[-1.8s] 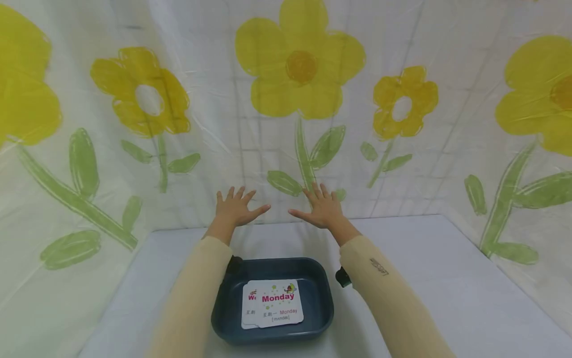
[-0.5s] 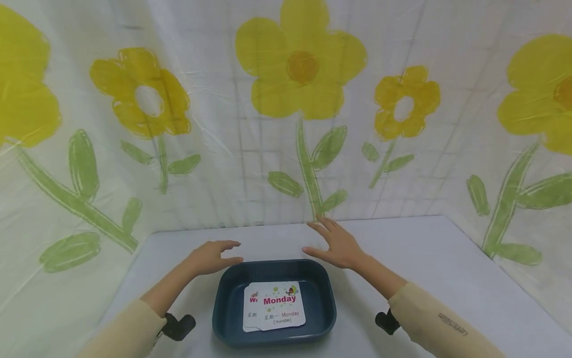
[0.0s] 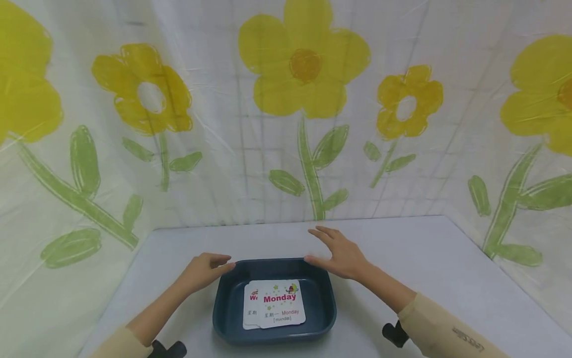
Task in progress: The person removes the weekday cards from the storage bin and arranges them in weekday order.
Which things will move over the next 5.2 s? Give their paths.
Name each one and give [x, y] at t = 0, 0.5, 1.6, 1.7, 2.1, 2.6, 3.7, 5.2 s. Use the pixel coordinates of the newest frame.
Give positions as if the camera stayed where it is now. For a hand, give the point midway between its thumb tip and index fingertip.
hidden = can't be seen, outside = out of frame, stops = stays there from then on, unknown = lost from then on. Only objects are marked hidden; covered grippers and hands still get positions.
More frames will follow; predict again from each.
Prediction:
Monday card: [282, 302] [282, 302] [282, 302] [282, 302] [280, 302] [281, 302] [298, 278] [345, 262]
left hand: [229, 263] [219, 274] [219, 286] stops
right hand: [305, 245] [292, 263] [268, 300] [267, 303] [268, 308] [269, 307] [287, 284] [337, 267]

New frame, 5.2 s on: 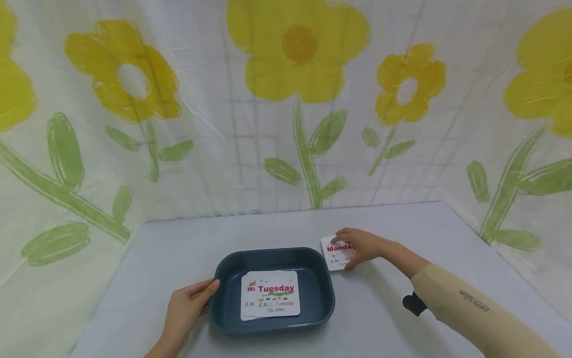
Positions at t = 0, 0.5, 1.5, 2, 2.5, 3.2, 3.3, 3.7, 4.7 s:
right hand: [335, 258] [330, 254] [336, 259] [345, 262] [321, 265] [283, 288] [278, 292] [268, 296] [269, 302]

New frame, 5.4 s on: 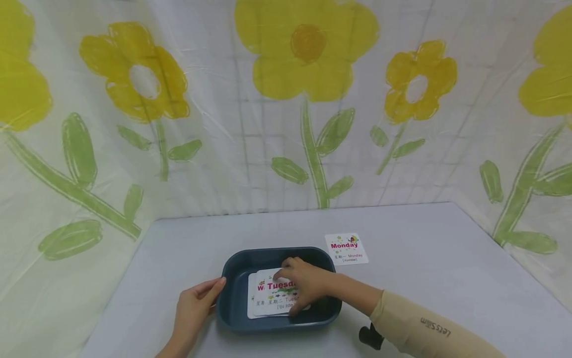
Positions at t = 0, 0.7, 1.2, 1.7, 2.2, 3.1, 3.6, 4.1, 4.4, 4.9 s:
Tuesday card: [286, 290] [285, 297] [285, 295] [287, 293] [286, 292] [299, 270] [345, 257] [380, 255] [385, 254] [387, 246]
right hand: [277, 297] [275, 301] [274, 303] [274, 300] [275, 301] [289, 279] [336, 266] [370, 263] [376, 261] [377, 253]

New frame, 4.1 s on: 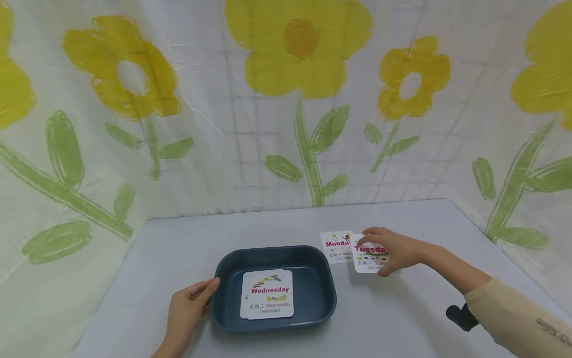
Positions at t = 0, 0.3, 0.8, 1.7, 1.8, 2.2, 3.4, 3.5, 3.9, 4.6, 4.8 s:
Tuesday card: [374, 253] [379, 252] [381, 243] stops
right hand: [365, 261] [371, 259] [372, 250] [367, 250] [367, 251] [367, 251] [377, 272] [375, 273] [355, 273] [309, 280] [300, 282]

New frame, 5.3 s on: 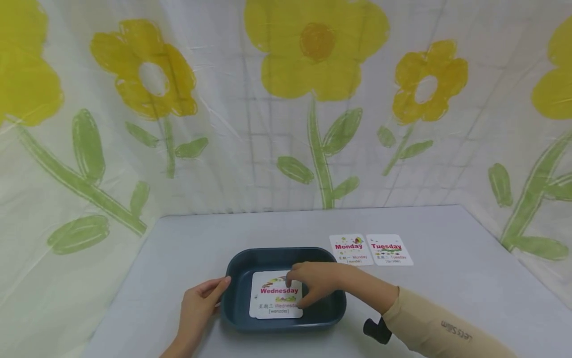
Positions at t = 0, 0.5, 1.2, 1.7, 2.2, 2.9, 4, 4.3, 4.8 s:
Wednesday card: [279, 294] [279, 295] [279, 295] [281, 291] [281, 292] [281, 292] [321, 270] [352, 267] [376, 265]
right hand: [289, 298] [278, 302] [270, 304] [271, 301] [273, 301] [272, 300] [318, 280] [348, 275] [373, 272]

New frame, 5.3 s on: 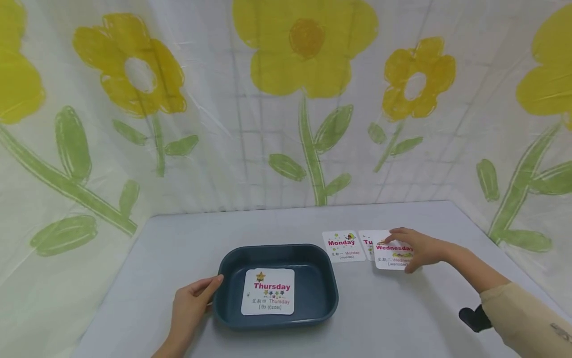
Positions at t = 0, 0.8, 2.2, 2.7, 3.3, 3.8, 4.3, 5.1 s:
Wednesday card: [395, 253] [423, 244] [415, 244] stops
right hand: [390, 259] [416, 251] [409, 249] [409, 259] [406, 268] [365, 257] [314, 261] [272, 291]

